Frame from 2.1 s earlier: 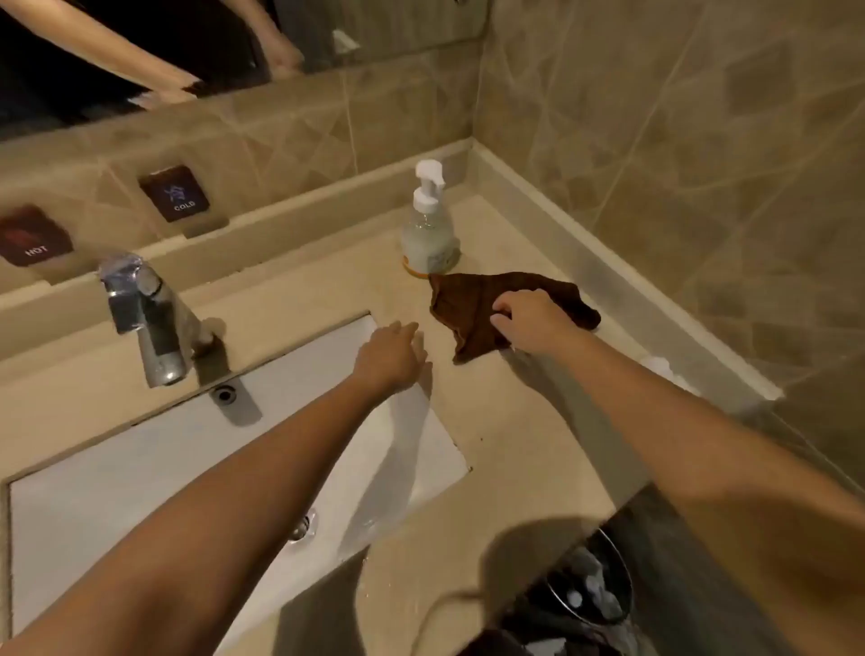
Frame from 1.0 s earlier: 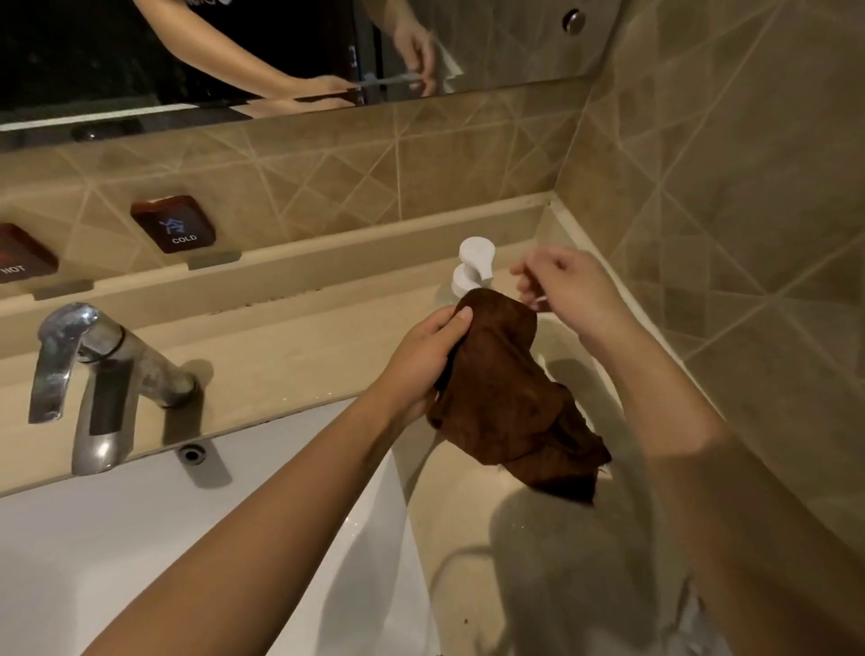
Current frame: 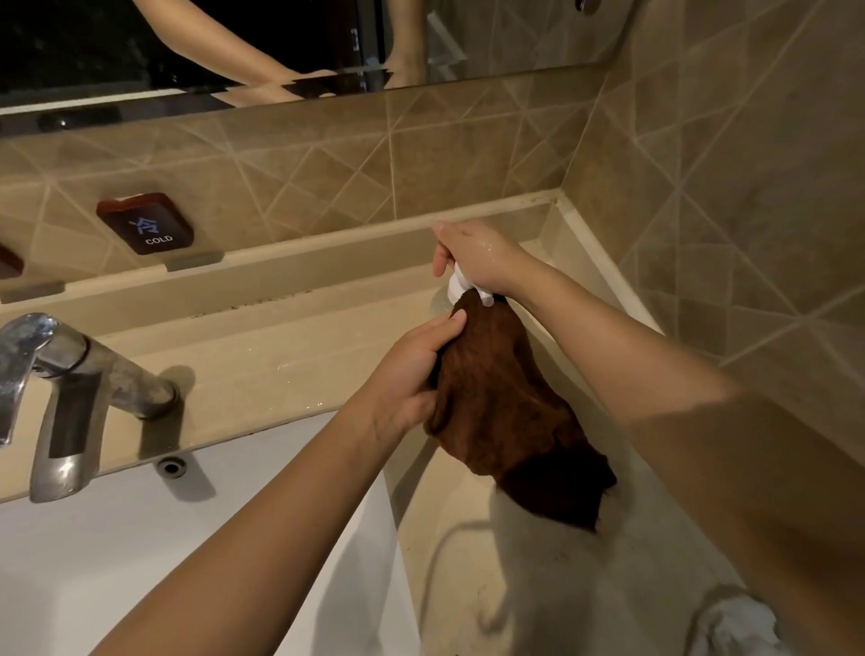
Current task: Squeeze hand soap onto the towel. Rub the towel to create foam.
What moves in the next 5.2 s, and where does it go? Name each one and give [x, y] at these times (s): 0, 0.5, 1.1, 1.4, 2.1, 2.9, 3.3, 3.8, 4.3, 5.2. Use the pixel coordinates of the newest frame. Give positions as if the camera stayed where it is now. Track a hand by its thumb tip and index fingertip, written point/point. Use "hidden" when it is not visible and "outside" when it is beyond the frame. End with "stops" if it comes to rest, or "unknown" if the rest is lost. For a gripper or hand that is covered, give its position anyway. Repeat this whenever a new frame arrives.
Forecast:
brown towel: [510, 413] [510, 419] [398, 485] [176, 552] outside outside outside outside outside outside
left hand: [469, 316]/[495, 316] [470, 331]/[494, 319] [267, 353]/[329, 340] outside/[17, 386] outside outside outside outside outside outside
right hand: [438, 223]/[438, 274] [430, 197]/[426, 269] [416, 332]/[402, 380] [122, 361]/[125, 386] outside outside outside outside outside outside

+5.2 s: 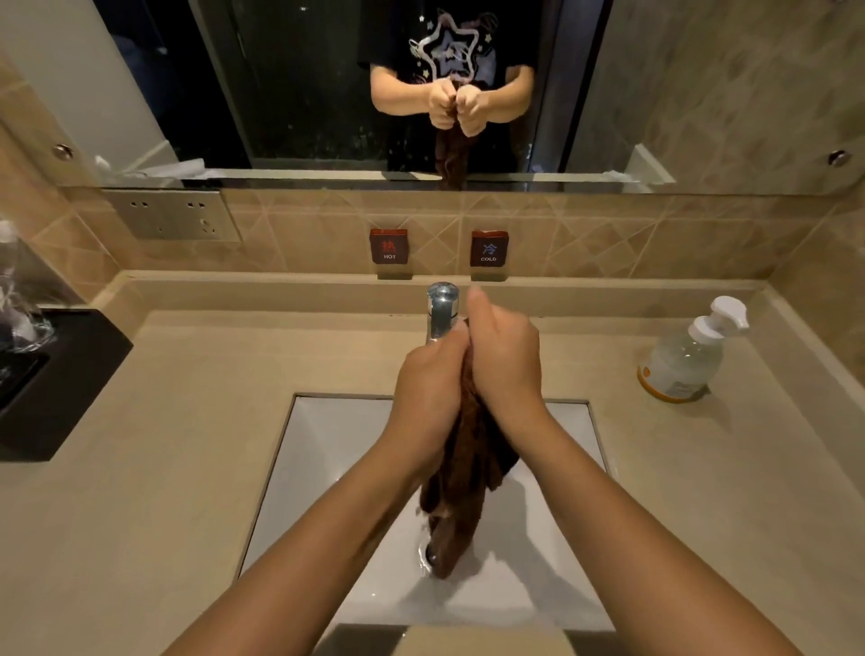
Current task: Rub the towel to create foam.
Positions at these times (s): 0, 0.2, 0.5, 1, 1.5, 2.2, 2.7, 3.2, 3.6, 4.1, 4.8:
brown towel: [465, 460] [457, 479] [453, 497] [458, 462] [463, 475] [453, 447] [460, 454] [459, 440] [437, 442] [460, 506] [467, 485]
left hand: [465, 324]/[494, 358] [462, 334]/[482, 359] [446, 331]/[455, 345] [464, 328]/[487, 356] [446, 328]/[486, 358] [436, 372]/[447, 364] [436, 461]/[440, 455] [422, 398]/[439, 373] [421, 384]/[434, 374] [455, 358]/[478, 378] [471, 354]/[490, 376]
right hand: [477, 283]/[471, 344] [454, 298]/[447, 363] [427, 324]/[422, 363] [460, 287]/[458, 334] [468, 298]/[467, 361] [504, 315]/[506, 381] [523, 357]/[524, 363] [522, 391]/[510, 377] [505, 421]/[491, 420] [453, 351]/[457, 404] [489, 321]/[476, 377]

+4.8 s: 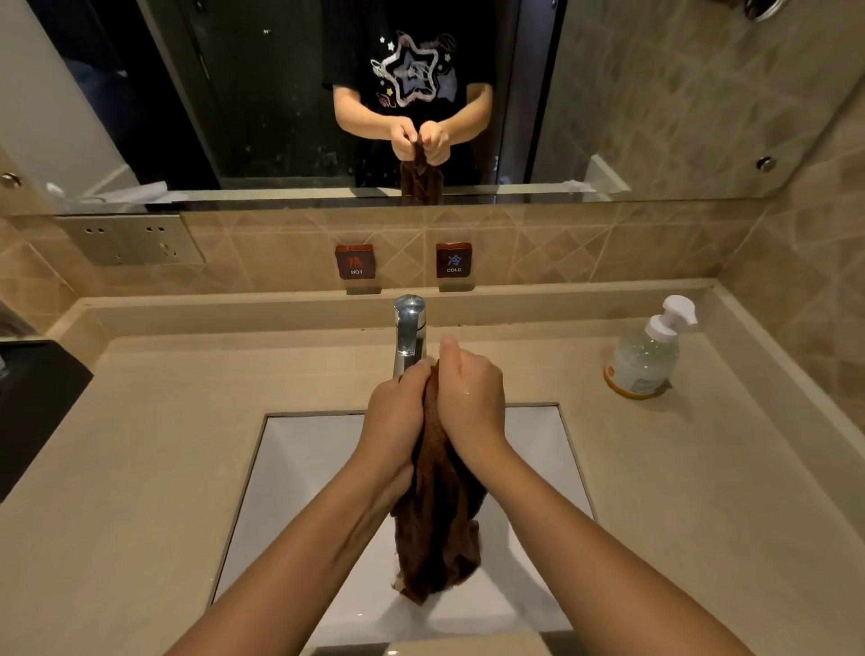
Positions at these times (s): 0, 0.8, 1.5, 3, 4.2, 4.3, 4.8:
brown towel: [435, 494] [427, 503] [428, 474] [429, 423] [408, 517] [413, 501] [411, 484]
left hand: [434, 364]/[453, 384] [420, 341]/[429, 359] [428, 317]/[431, 331] [391, 392]/[417, 380] [401, 358]/[426, 391] [417, 362]/[440, 391] [408, 352]/[437, 384]
right hand: [450, 330]/[439, 386] [418, 329]/[407, 378] [425, 304]/[411, 356] [443, 372]/[429, 364] [380, 364]/[381, 404] [404, 346]/[400, 382] [421, 343]/[412, 382]

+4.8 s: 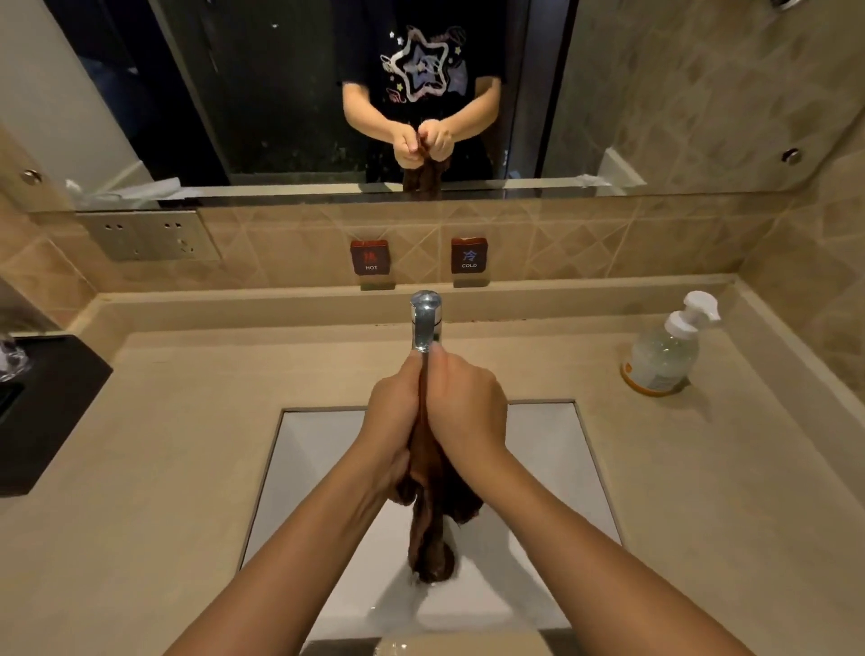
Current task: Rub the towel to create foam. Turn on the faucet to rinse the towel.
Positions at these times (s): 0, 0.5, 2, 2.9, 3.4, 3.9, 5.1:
brown towel: [432, 480] [427, 461] [405, 527] [429, 505] [431, 484] [422, 521] [435, 495]
left hand: [428, 348]/[458, 380] [408, 346]/[448, 369] [410, 443]/[424, 463] [406, 484]/[415, 450] [410, 488]/[404, 485] [409, 429]/[434, 445] [423, 422]/[435, 421]
right hand: [442, 339]/[432, 379] [444, 364]/[448, 421] [418, 441]/[406, 472] [461, 482]/[462, 479] [468, 438]/[455, 424] [422, 435]/[419, 443] [422, 295]/[417, 318]

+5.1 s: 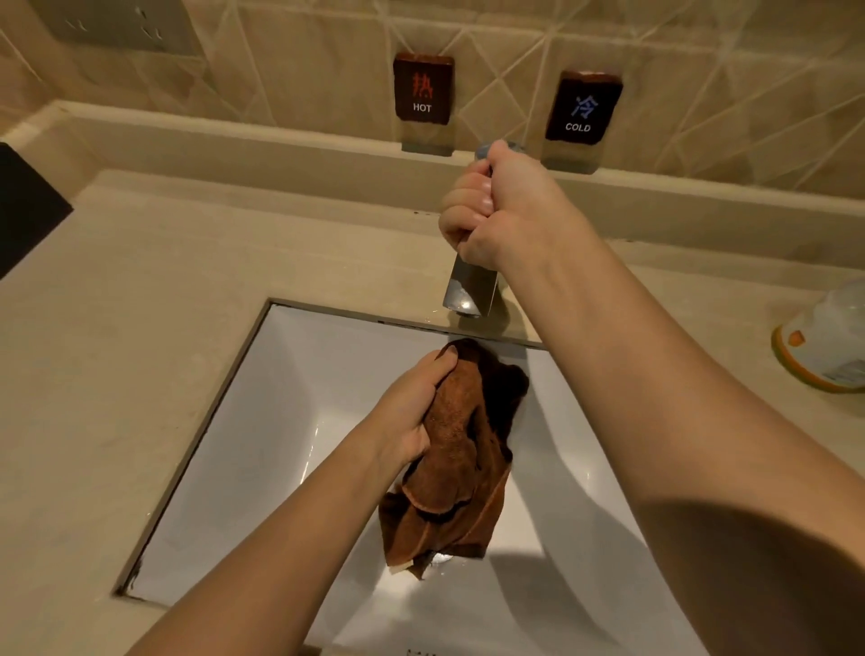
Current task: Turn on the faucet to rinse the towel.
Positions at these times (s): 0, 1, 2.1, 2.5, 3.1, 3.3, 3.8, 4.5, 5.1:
brown towel: [456, 457] [455, 455] [452, 468] [450, 463] [439, 458] [421, 490] [421, 497] [446, 471] [444, 448]
left hand: [457, 355]/[475, 357] [464, 365]/[476, 374] [465, 381]/[470, 401] [463, 406]/[475, 394] [428, 375]/[437, 389] [431, 360]/[459, 395] [438, 348]/[460, 383] [446, 427]/[441, 411] [423, 375]/[431, 374]
right hand: [499, 143]/[486, 170] [475, 162]/[506, 164] [478, 152]/[490, 162] [559, 278]/[515, 307] [468, 354]/[456, 372] [420, 378]/[415, 399] [435, 381]/[430, 398] [473, 382]/[476, 421] [466, 356]/[453, 357]

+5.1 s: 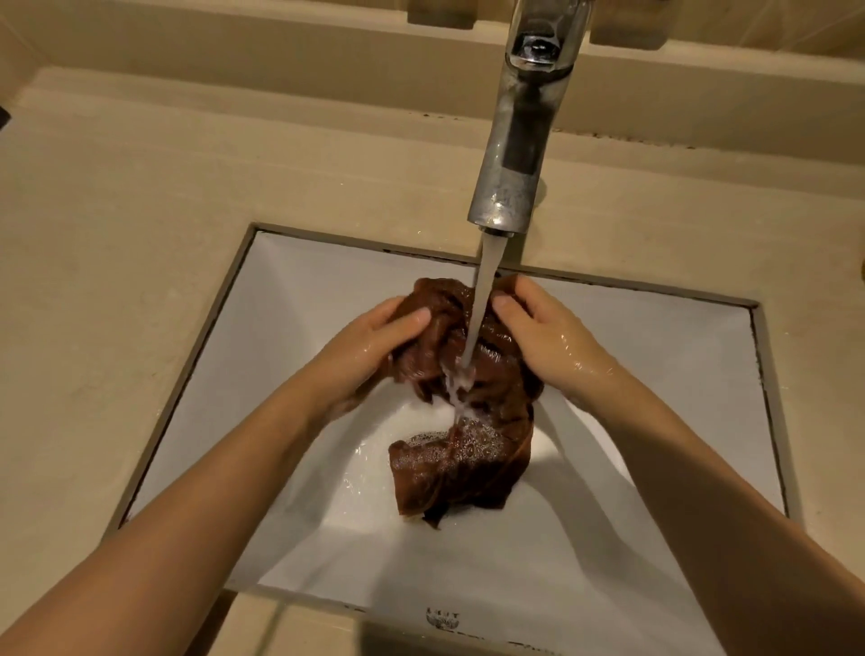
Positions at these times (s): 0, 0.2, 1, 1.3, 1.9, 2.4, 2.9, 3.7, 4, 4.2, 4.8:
brown towel: [464, 395] [451, 421] [466, 402] [466, 408] [460, 418] [457, 422] [460, 427] [462, 448] [452, 462] [464, 450] [441, 466]
left hand: [439, 312]/[447, 311] [434, 289]/[471, 314] [465, 282]/[487, 304] [443, 316]/[456, 306] [449, 303]/[462, 303] [452, 300]/[467, 316] [456, 291]/[488, 318] [465, 318]/[494, 350] [462, 329]/[488, 352] [474, 330]/[499, 364] [443, 324]/[483, 352]
right hand: [490, 289]/[474, 292] [431, 321]/[436, 327] [498, 295]/[448, 319] [476, 343]/[477, 335] [480, 307]/[473, 314] [476, 307]/[471, 318] [484, 298]/[473, 324] [493, 313]/[475, 335] [487, 332]/[457, 360] [518, 324]/[482, 356] [487, 334]/[452, 355]

